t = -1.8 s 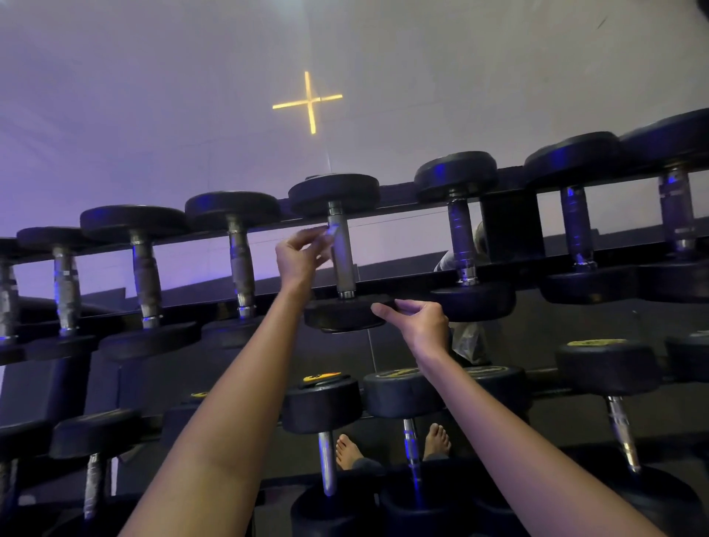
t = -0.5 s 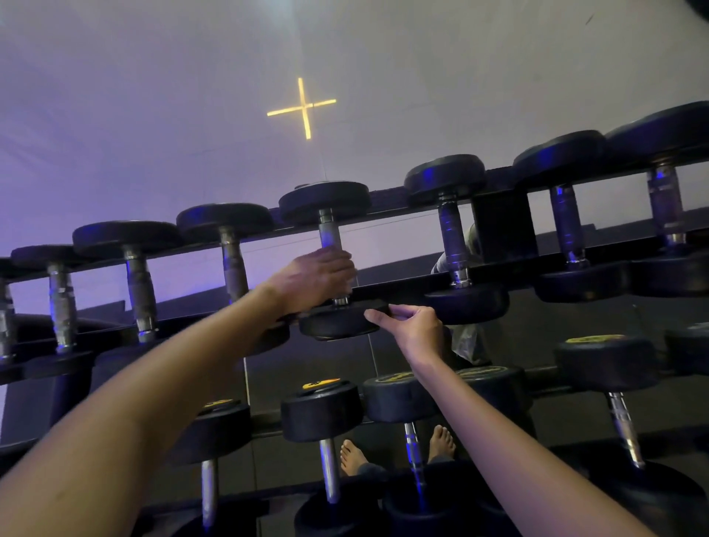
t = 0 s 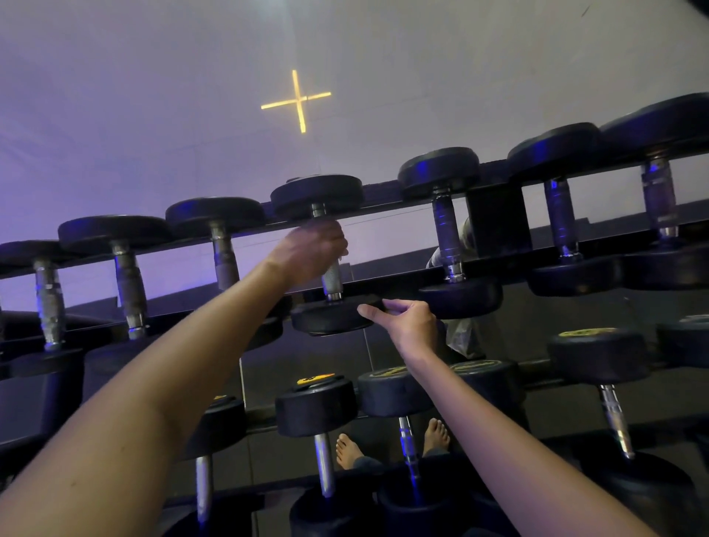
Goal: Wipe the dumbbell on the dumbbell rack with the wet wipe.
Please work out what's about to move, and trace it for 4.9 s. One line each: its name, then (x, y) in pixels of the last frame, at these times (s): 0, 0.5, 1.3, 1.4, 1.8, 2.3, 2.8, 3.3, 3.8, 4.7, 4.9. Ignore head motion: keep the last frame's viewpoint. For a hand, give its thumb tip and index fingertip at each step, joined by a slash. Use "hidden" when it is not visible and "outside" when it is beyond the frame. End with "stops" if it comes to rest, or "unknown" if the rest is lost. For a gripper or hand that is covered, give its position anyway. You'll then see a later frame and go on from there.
small white wet wipe: hidden (341, 269) (312, 234) (311, 236) (317, 264) (316, 267) (392, 266) (464, 266) (472, 260) (452, 269) (437, 273)
left hand: (340, 249)/(332, 256) (323, 269)/(344, 253) (312, 236)/(319, 245) (314, 240)/(321, 247) (315, 253)/(328, 256) (321, 268)/(327, 267) (404, 254)/(397, 255) (474, 260)/(468, 254) (483, 251)/(475, 247) (450, 272)/(446, 275) (441, 276)/(439, 275)
right hand: (358, 304)/(381, 300) (359, 304)/(383, 300) (360, 304)/(383, 299) (360, 305)/(383, 299) (361, 305)/(384, 300) (361, 309)/(381, 305) (448, 304)/(452, 312) (510, 279)/(504, 284) (501, 279)/(506, 271) (476, 294)/(489, 280) (475, 296)/(490, 281)

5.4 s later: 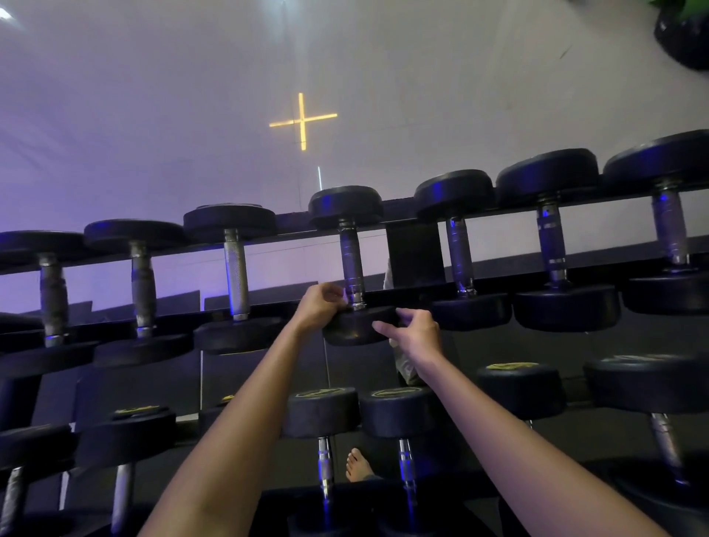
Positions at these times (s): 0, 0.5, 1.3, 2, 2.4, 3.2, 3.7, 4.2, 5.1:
small white wet wipe: (343, 296) (346, 232) (343, 227) (350, 275) (359, 273) (356, 252) (347, 274) (340, 282) (361, 264)
left hand: (345, 308)/(346, 299) (347, 237)/(348, 237) (362, 256)/(367, 241) (346, 284)/(349, 280) (360, 282)/(362, 281) (359, 264)/(362, 262) (352, 283)/(352, 280) (340, 281)/(343, 273) (353, 281)/(362, 277)

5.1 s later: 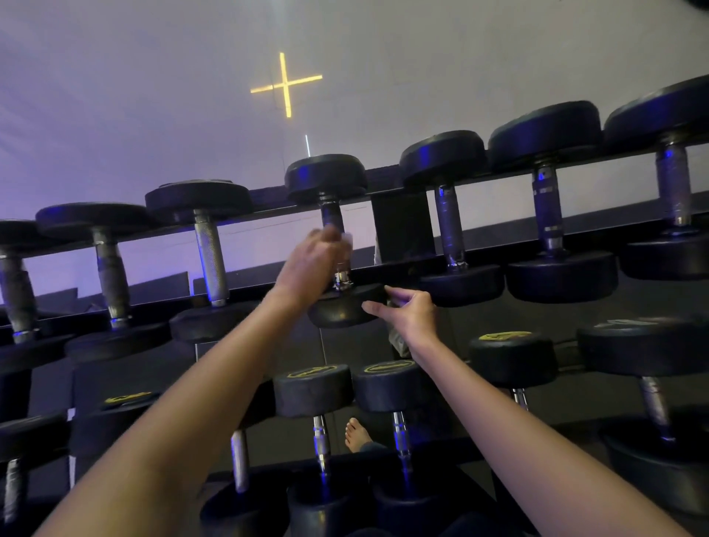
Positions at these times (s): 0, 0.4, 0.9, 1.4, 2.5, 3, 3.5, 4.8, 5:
small white wet wipe: (345, 240) (354, 250) (349, 243) (344, 236) (308, 229) (303, 235) (322, 254) (306, 262) (301, 230)
small black dumbbell with metal handle: (336, 240) (336, 240) (336, 240) (336, 240) (318, 245) (306, 247) (304, 245) (318, 245) (318, 244)
left hand: (337, 260)/(346, 254) (343, 259)/(351, 259) (336, 226)/(346, 227) (340, 253)/(348, 249) (313, 231)/(313, 223) (302, 244)/(310, 240) (307, 278)/(319, 267) (306, 262)/(312, 250) (306, 236)/(307, 227)
right hand: (357, 306)/(382, 289) (353, 306)/(379, 291) (355, 305)/(381, 288) (355, 305)/(381, 289) (352, 302)/(357, 291) (341, 303)/(352, 294) (339, 303)/(351, 300) (336, 311)/(348, 304) (334, 306)/(357, 298)

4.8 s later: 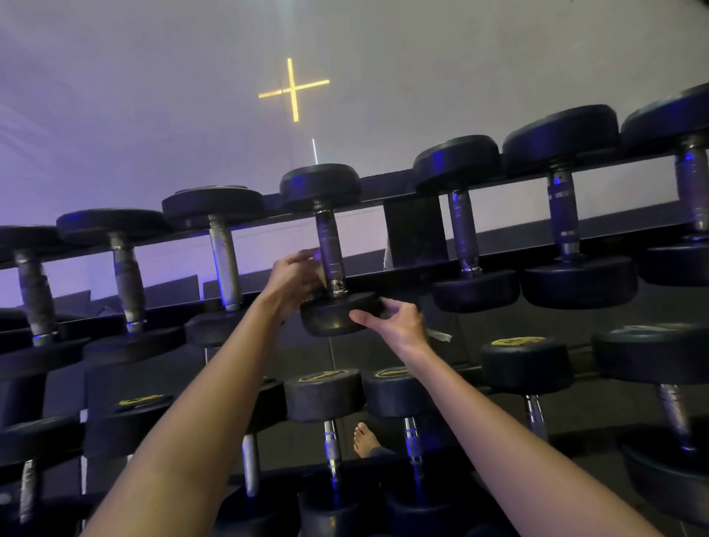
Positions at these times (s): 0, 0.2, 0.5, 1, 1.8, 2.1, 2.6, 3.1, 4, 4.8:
small white wet wipe: (318, 266) (313, 234) (332, 270) (393, 283) (476, 271) (480, 253) (472, 258) (465, 263) (448, 266) (452, 190)
left hand: (318, 266)/(324, 254) (318, 240)/(319, 231) (337, 274)/(333, 265) (401, 275)/(400, 272) (481, 266)/(480, 257) (475, 256)/(479, 249) (493, 252)/(492, 249) (458, 255)/(452, 256) (450, 264)/(453, 266) (456, 191)/(453, 193)
right hand: (348, 315)/(361, 308) (347, 310)/(369, 302) (363, 311)/(376, 311) (442, 323)/(443, 327) (522, 296)/(518, 276) (513, 284)/(516, 272) (506, 287)/(512, 276) (503, 288)/(511, 276) (501, 288)/(511, 279) (501, 288)/(504, 265)

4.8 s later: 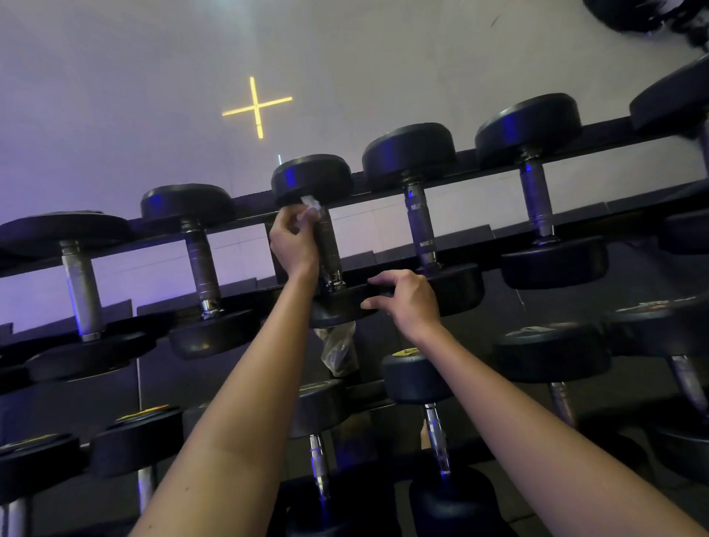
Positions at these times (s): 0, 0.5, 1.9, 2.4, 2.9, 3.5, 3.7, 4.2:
small white wet wipe: (311, 207) (323, 201) (327, 245) (301, 227) (287, 230) (294, 249) (296, 247) (292, 242)
small black dumbbell with metal handle: (327, 244) (327, 244) (327, 244) (305, 249) (292, 253) stops
left hand: (315, 209)/(313, 211) (318, 213)/(323, 207) (323, 253)/(331, 253) (298, 232)/(306, 231) (286, 238)/(292, 235) (294, 258)/(298, 256) (296, 254)/(300, 253) (296, 247)/(294, 242)
right hand: (361, 302)/(369, 278) (361, 302)/(369, 278) (354, 305)/(370, 281) (319, 310)/(343, 300) (327, 312)/(342, 295) (319, 313)/(332, 300) (325, 313)/(333, 300) (289, 316)/(338, 296)

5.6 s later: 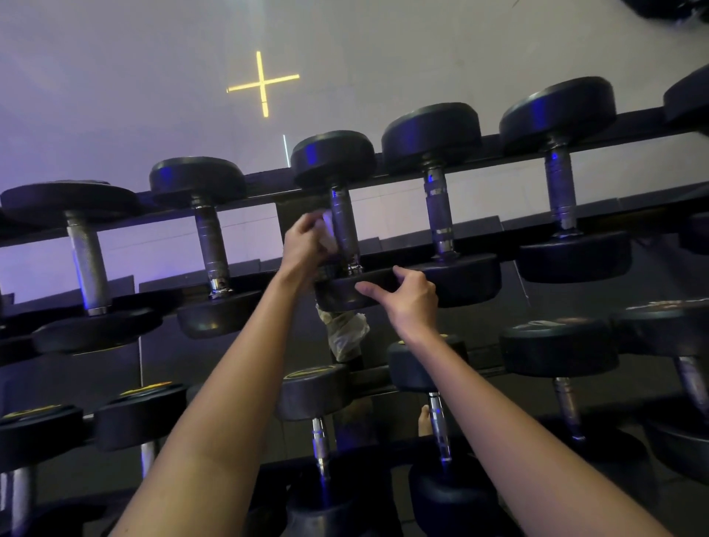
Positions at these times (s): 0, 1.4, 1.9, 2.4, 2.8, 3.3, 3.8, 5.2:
small white wet wipe: (327, 227) (410, 258) (466, 229) (463, 246) (466, 248) (423, 247) (420, 246) (430, 169)
left hand: (323, 226)/(332, 220) (419, 237)/(408, 236) (473, 225)/(470, 221) (458, 259)/(450, 260) (461, 246)/(465, 247) (429, 250)/(422, 247) (420, 256)/(420, 242) (430, 180)/(441, 175)
right hand: (354, 282)/(393, 267) (449, 284)/(451, 287) (520, 267)/(515, 258) (472, 283)/(490, 282) (474, 284)/(492, 280) (470, 285)/(488, 266) (464, 287)/(477, 274) (473, 277)/(492, 261)

